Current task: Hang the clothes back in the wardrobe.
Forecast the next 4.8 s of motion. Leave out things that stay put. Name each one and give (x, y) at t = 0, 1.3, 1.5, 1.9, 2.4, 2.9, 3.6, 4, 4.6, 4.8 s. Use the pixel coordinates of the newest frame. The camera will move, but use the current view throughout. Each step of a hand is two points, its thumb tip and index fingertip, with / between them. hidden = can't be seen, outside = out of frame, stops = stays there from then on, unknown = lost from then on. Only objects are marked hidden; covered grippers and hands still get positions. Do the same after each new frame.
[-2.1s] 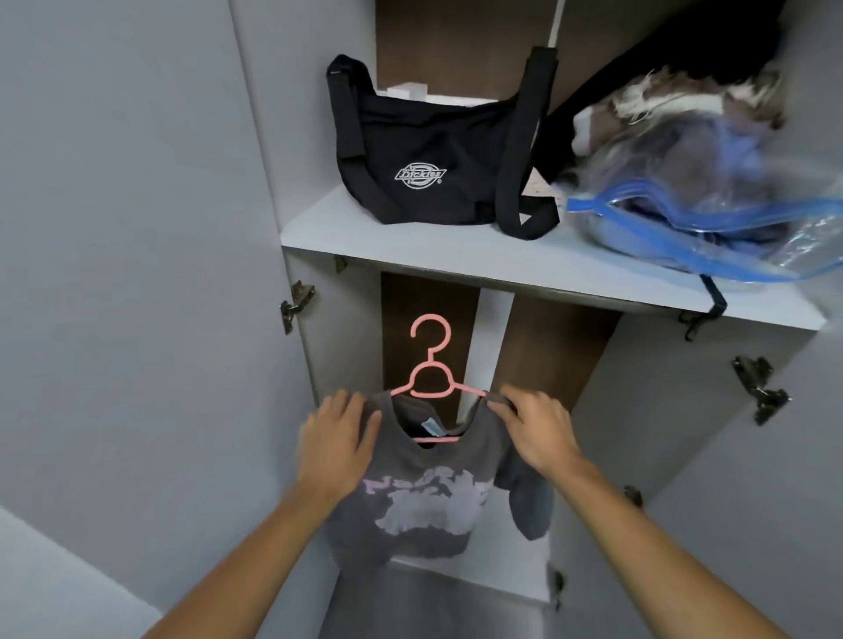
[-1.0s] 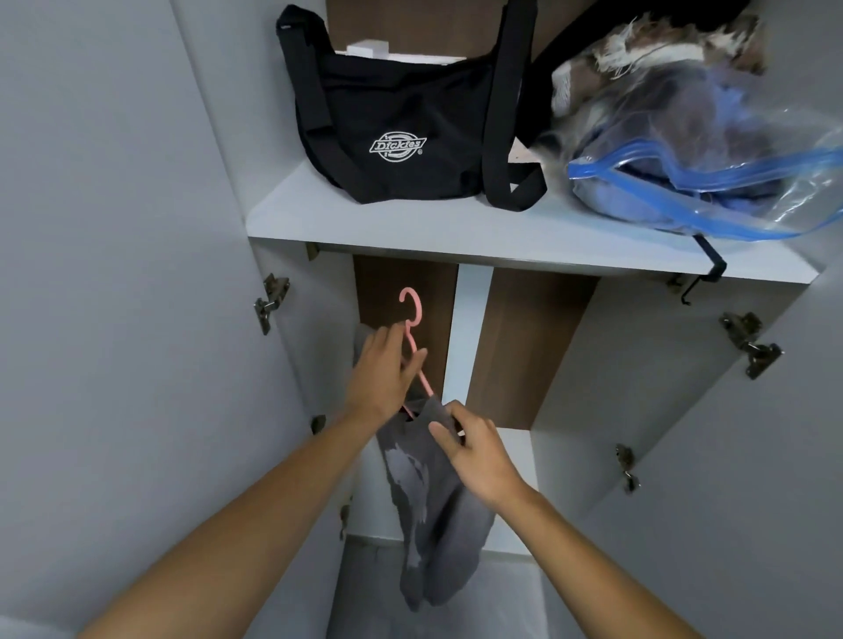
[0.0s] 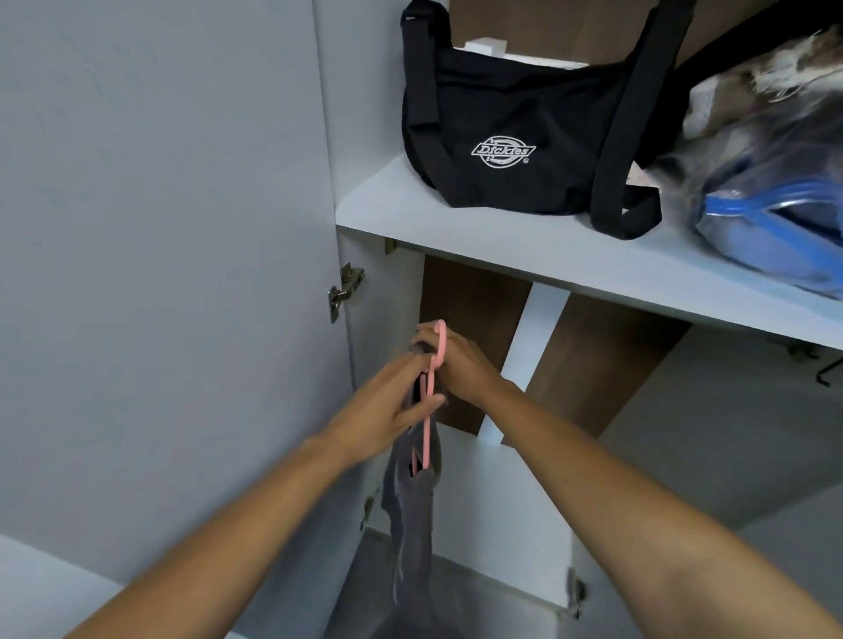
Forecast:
grey T-shirt on pink hanger: (412, 501) (403, 388) (400, 374) (406, 363) (408, 359) (408, 362) (403, 368) (403, 368) (403, 368) hidden
left hand: (445, 396)/(442, 364) (393, 350)/(383, 353) (391, 334)/(382, 337) (396, 314)/(388, 315) (395, 314)/(387, 315) (392, 341)/(386, 319) (441, 364)/(433, 330) (570, 494)/(565, 445) outside unknown
right hand: (424, 357)/(412, 350) (424, 291)/(421, 288) (423, 276)/(420, 268) (432, 265)/(430, 257) (431, 269)/(428, 260) (428, 289)/(433, 268) (490, 366)/(503, 340) (617, 535)/(648, 499) unknown

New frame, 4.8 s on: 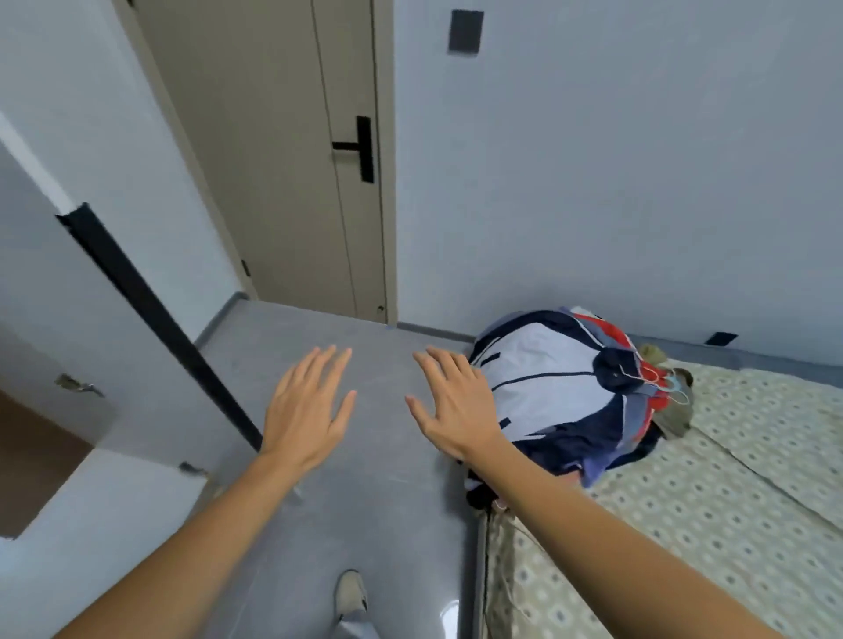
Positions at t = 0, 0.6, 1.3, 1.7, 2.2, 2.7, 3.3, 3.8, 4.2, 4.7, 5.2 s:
navy and white zip jacket on hanger: (553, 385) (553, 385) (553, 385) (553, 385) (559, 379) (595, 350) (688, 350) (711, 418) (540, 496) (363, 547) outside
left hand: (351, 390)/(343, 353) (524, 316)/(526, 296) (607, 312)/(611, 306) (597, 337)/(606, 331) (597, 337)/(591, 334) (639, 306)/(632, 300) (808, 317)/(788, 312) outside (742, 472)/(742, 475) outside/(500, 621) outside
right hand: (410, 395)/(421, 359) (590, 361)/(609, 345) (653, 380)/(667, 385) (620, 409)/(634, 411) (624, 418)/(625, 425) (663, 392)/(657, 399) (801, 434)/(773, 441) (751, 476)/(697, 469) (459, 504)/(424, 473) (153, 626)/(171, 590) outside

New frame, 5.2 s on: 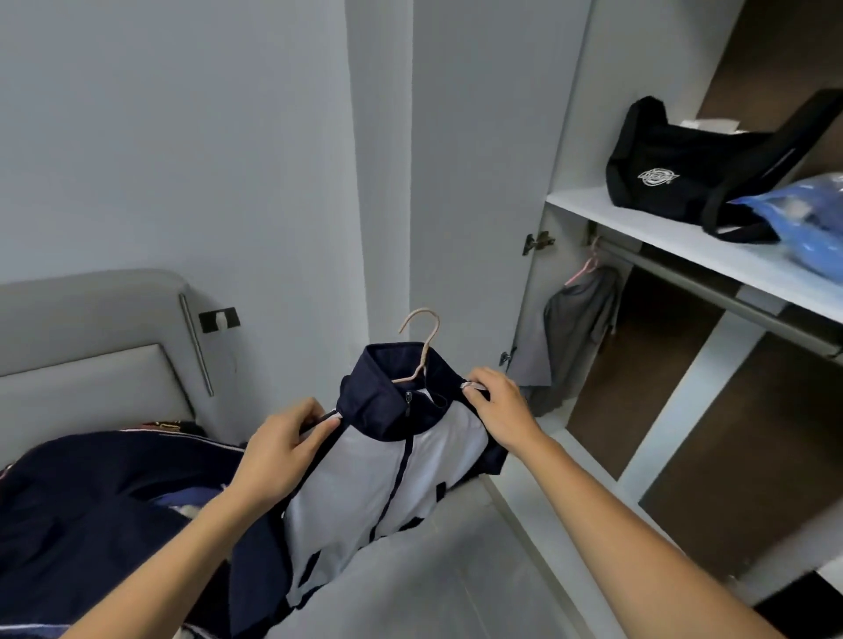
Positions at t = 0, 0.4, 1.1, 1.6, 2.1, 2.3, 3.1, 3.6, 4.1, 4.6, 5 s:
navy and white zip jacket on hanger: (395, 474) (491, 428) (547, 411) (559, 401) (558, 373) (547, 357) (535, 339) (550, 345) (569, 332) stops
left hand: (335, 416)/(314, 435) (443, 354)/(433, 361) (588, 308)/(590, 297) (606, 285)/(596, 295) (596, 279)/(585, 287) (587, 277)/(578, 283) (569, 265)/(571, 257) (557, 293)/(551, 298) (574, 283)/(568, 289) stops
right hand: (465, 386)/(470, 399) (562, 370)/(560, 377) (609, 365)/(604, 376) (589, 351)/(586, 356) (591, 335)/(585, 345) (591, 330)/(599, 312) (587, 300)/(581, 297) (603, 300)/(598, 301) (615, 286)/(622, 277) stops

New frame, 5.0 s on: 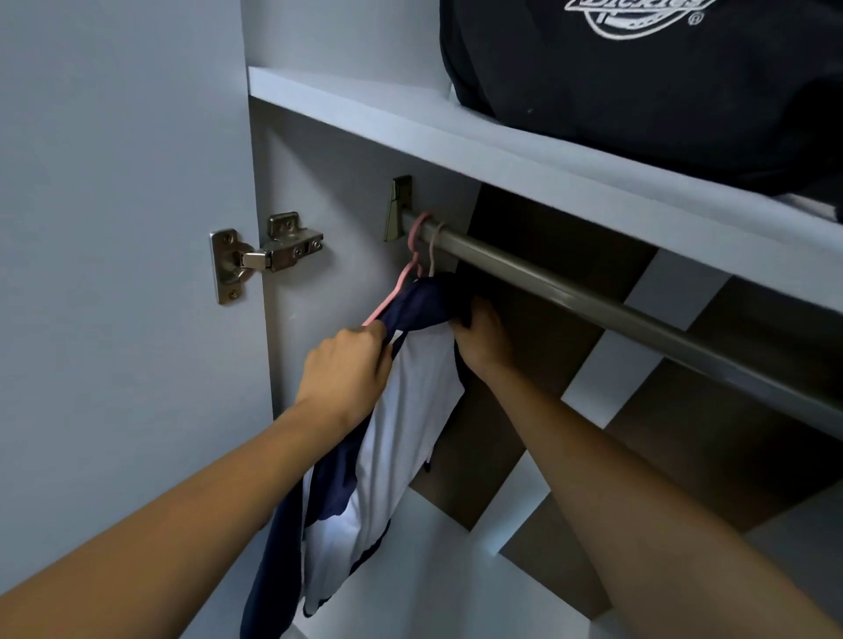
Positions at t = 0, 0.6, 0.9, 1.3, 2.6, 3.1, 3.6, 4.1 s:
navy and white zip jacket on hanger: (389, 428) outside stops
left hand: (383, 341)/(373, 349) (393, 410)/(396, 352) outside/(544, 630) unknown
right hand: (451, 318)/(464, 297) (516, 442)/(544, 398) outside unknown

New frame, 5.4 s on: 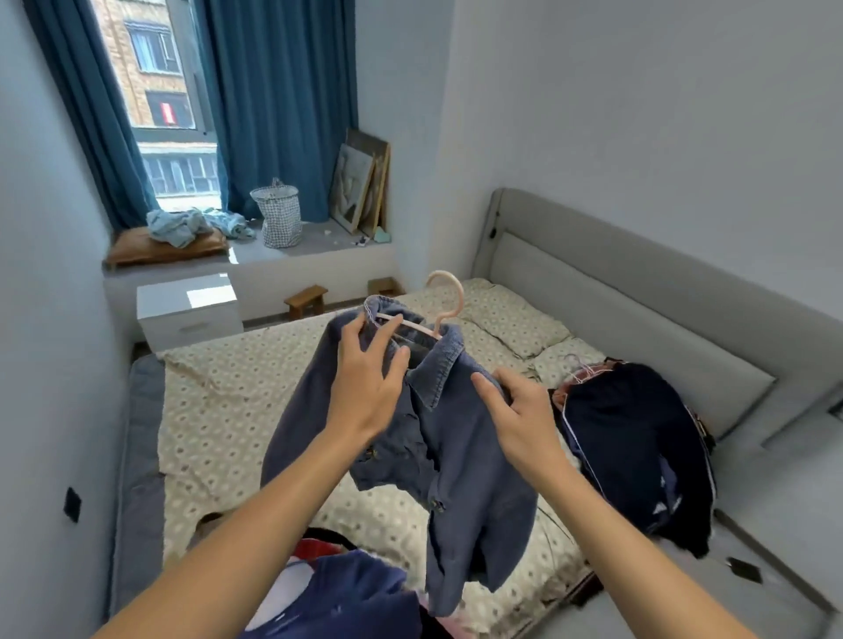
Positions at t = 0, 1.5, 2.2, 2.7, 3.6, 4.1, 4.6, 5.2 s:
blue denim shirt on hanger: (421, 441) outside outside outside outside outside outside outside
left hand: (404, 347)/(398, 316) outside outside outside unknown
right hand: (476, 378)/(506, 408) outside outside outside unknown

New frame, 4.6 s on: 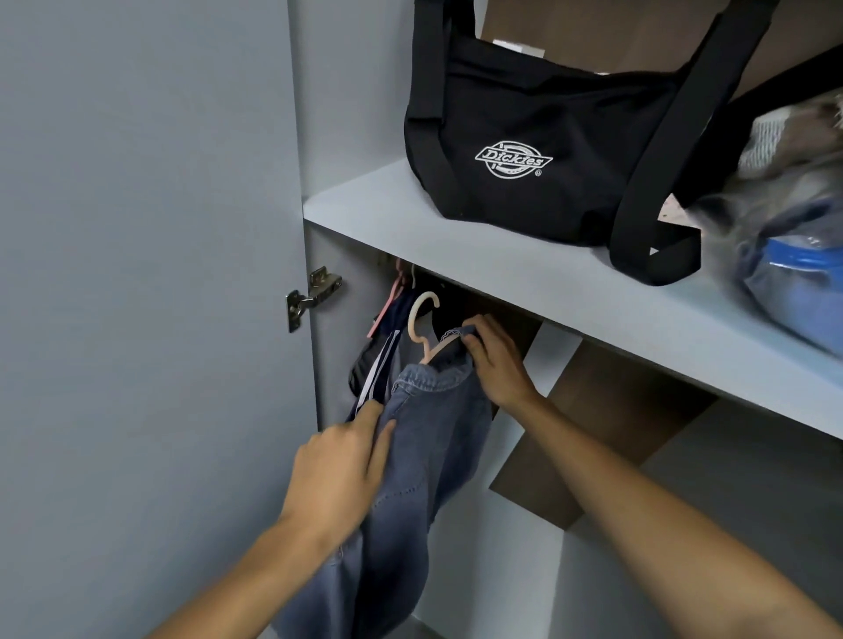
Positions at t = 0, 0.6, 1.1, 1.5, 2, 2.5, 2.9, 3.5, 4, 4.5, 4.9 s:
blue denim shirt on hanger: (402, 487) (402, 436) (407, 408) (408, 405) (392, 436) (392, 436) (392, 436) (392, 436) hidden hidden hidden
left hand: (391, 425)/(376, 437) (398, 365)/(386, 370) (412, 322)/(401, 321) (400, 331)/(392, 329) (386, 364)/(373, 343) (307, 440)/(300, 394) outside/(32, 620) unknown
right hand: (465, 331)/(460, 336) (454, 309)/(452, 308) (460, 285)/(461, 282) (452, 295)/(452, 292) (450, 343)/(456, 324) (413, 415)/(432, 367) (199, 605)/(222, 502) unknown

